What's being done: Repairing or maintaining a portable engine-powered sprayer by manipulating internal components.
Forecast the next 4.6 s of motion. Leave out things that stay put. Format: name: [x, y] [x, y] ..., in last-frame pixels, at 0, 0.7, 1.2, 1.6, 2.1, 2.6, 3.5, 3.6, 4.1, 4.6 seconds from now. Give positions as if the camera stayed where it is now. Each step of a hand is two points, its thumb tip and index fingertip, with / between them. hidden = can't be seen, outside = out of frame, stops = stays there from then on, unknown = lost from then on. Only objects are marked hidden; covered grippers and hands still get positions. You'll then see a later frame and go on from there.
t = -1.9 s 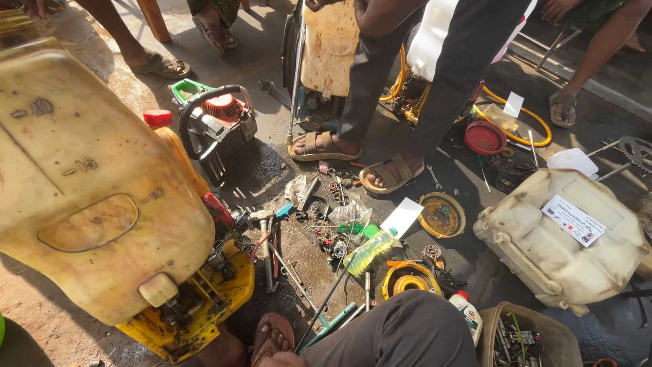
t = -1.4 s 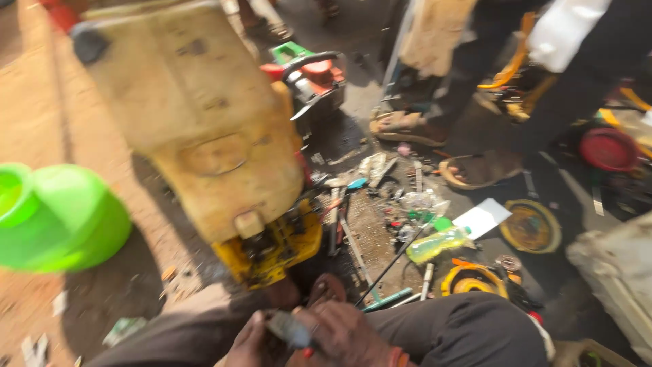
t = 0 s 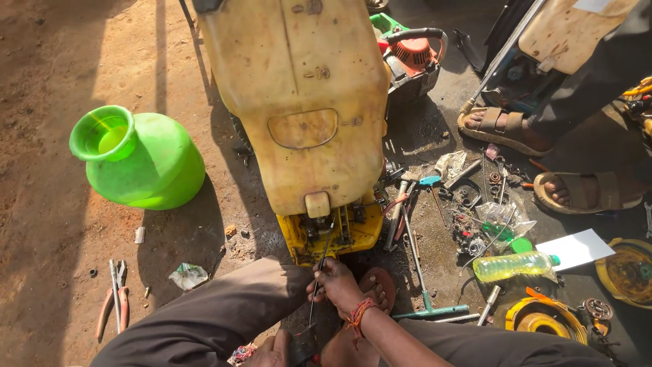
black throttle switch box with red button and cable: [302, 345] [297, 291] [295, 307] [308, 276] [323, 252] [327, 251] [335, 247] stops
left hand: [285, 365]/[283, 351] [298, 307]/[281, 287] [291, 323]/[294, 288] [312, 292]/[297, 275] [323, 268]/[307, 239] [314, 269]/[312, 245] [329, 266]/[332, 240] [331, 264]/[332, 240] [330, 270]/[334, 237] [329, 271]/[332, 239]
right hand: [315, 272]/[314, 273] [337, 230]/[334, 234] [349, 197]/[348, 195] [379, 203]/[377, 200] [378, 242]/[379, 237] [364, 246]/[370, 236] [356, 240]/[348, 225] [357, 243]/[349, 227] [357, 241]/[348, 221] [384, 234]/[380, 248]

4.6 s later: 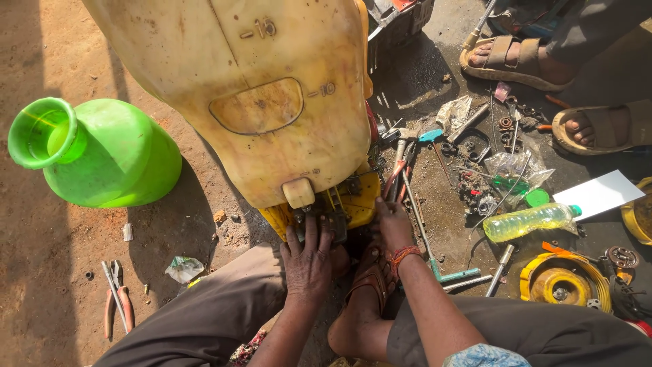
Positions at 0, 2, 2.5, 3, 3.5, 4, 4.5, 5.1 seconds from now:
black throttle switch box with red button and cable: [328, 225] hidden hidden [311, 162] [340, 170] [345, 182] stops
engine sprayer with stained tank and yellow base: [259, 97] hidden hidden [343, 115] outside outside stops
small metal bolt: hidden hidden hidden hidden hidden [386, 169] [364, 158] [364, 157]
right hand: [382, 201]/[378, 216] outside outside [590, 282]/[589, 293] [599, 268]/[597, 266] [388, 181]/[387, 173] [370, 162]/[366, 160] [370, 159]/[369, 161]

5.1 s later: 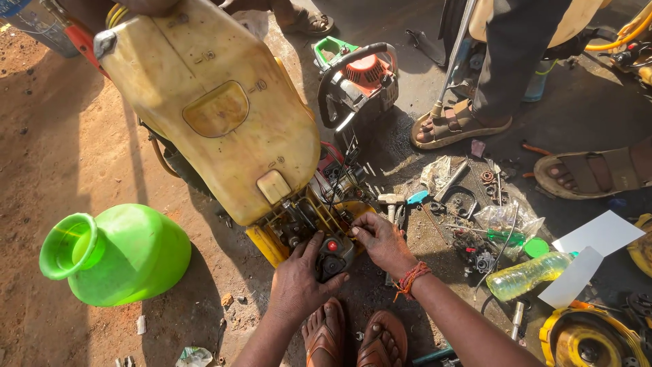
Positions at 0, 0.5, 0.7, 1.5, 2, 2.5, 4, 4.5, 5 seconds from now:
black throttle switch box with red button and cable: [333, 257] [334, 261] [333, 263] [331, 267] [333, 262] [336, 262] [335, 261] [343, 266] [348, 263]
left hand: [346, 281]/[317, 230] [344, 282]/[317, 234] [342, 293]/[318, 233] [332, 297]/[318, 240] [341, 287]/[315, 233] [343, 288]/[318, 231] [344, 286]/[316, 231] [351, 291]/[322, 235] [355, 289]/[323, 236]
right hand: [354, 231]/[354, 232] [353, 229]/[353, 230] [352, 231]/[354, 234] [355, 231]/[356, 234] [348, 241]/[348, 238] [347, 242]/[347, 238] [427, 298]/[437, 286] [425, 279]/[435, 275] [398, 225]/[397, 227]

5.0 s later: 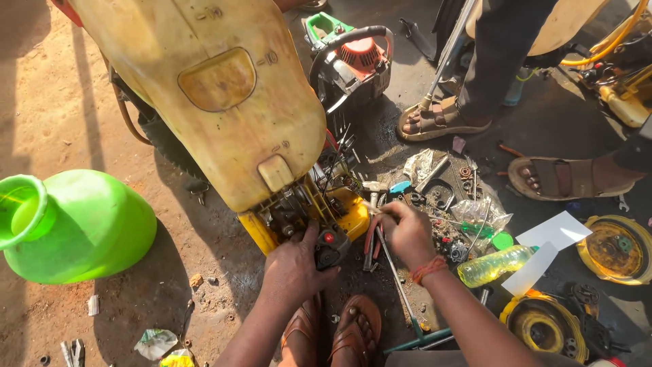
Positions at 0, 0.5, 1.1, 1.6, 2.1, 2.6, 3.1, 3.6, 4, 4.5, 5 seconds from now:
long T-wrench with teal handle: [400, 288] [400, 288] [400, 288] [400, 288] [400, 288] [400, 288] [400, 288] [400, 288] [382, 297] [391, 350] [367, 349]
slim metal screw: [373, 209] [346, 231] [349, 232] [346, 233] [348, 234] hidden hidden hidden hidden hidden hidden
left hand: [336, 273]/[308, 218] [336, 273]/[309, 215] [338, 274]/[311, 216] [338, 272]/[312, 217] [337, 273]/[311, 216] [337, 270]/[325, 229] [324, 261]/[318, 246] [331, 260]/[322, 252] [336, 260]/[329, 250] [338, 260]/[328, 249] [339, 259]/[330, 243]
right hand: [381, 215]/[380, 217] [354, 237]/[355, 233] [352, 234]/[355, 233] [351, 235]/[354, 235] [353, 238]/[354, 233] [343, 242]/[346, 238] [343, 239]/[344, 224] [391, 287]/[400, 282] [409, 314]/[414, 311] outside/[471, 322] [493, 366]/[466, 316]

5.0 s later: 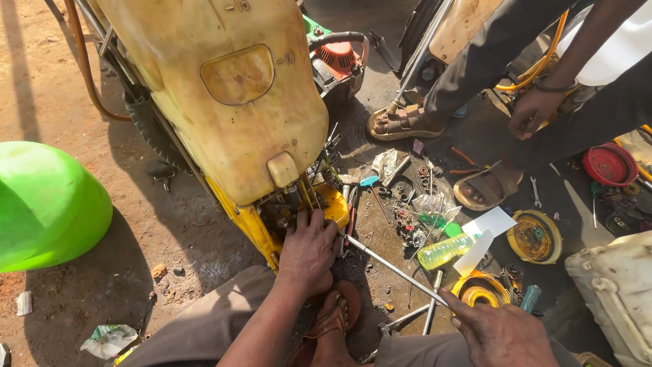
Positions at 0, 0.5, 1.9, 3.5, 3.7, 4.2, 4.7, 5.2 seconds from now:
long T-wrench with teal handle: [410, 279] [412, 270] [409, 293] hidden [404, 302] [403, 288] [413, 285] [401, 284]
left hand: [337, 240]/[328, 226] [334, 242]/[328, 228] [345, 244]/[319, 216] [343, 241]/[326, 209] [335, 243]/[350, 223] [331, 241]/[341, 228] [330, 237]/[338, 225] [328, 238]/[334, 225]
right hand: [463, 327]/[442, 288] [483, 319]/[456, 286] [439, 353]/[432, 322] unknown

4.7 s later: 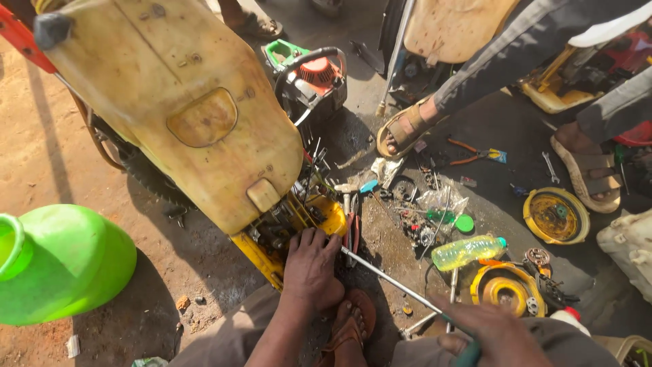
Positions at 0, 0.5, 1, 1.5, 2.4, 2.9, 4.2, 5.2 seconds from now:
black throttle switch box with red button and cable: hidden hidden hidden hidden hidden [314, 242] [295, 240] [304, 239]
long T-wrench with teal handle: [407, 291] [401, 288] [399, 304] [412, 286] [398, 299] [408, 296] [392, 270] [392, 270]
left hand: [328, 248]/[334, 235] [326, 250]/[330, 236] [329, 249]/[333, 236] [326, 254]/[328, 242] [323, 254]/[324, 245] [332, 262]/[315, 223] [292, 260]/[290, 225] [297, 226]/[296, 215]
right hand: [502, 315]/[527, 272] [459, 333]/[431, 297] [479, 352]/[459, 332] [437, 316]/[428, 287] [431, 326]/[419, 319] [460, 333]/[445, 325] [592, 284]/[604, 271] unknown

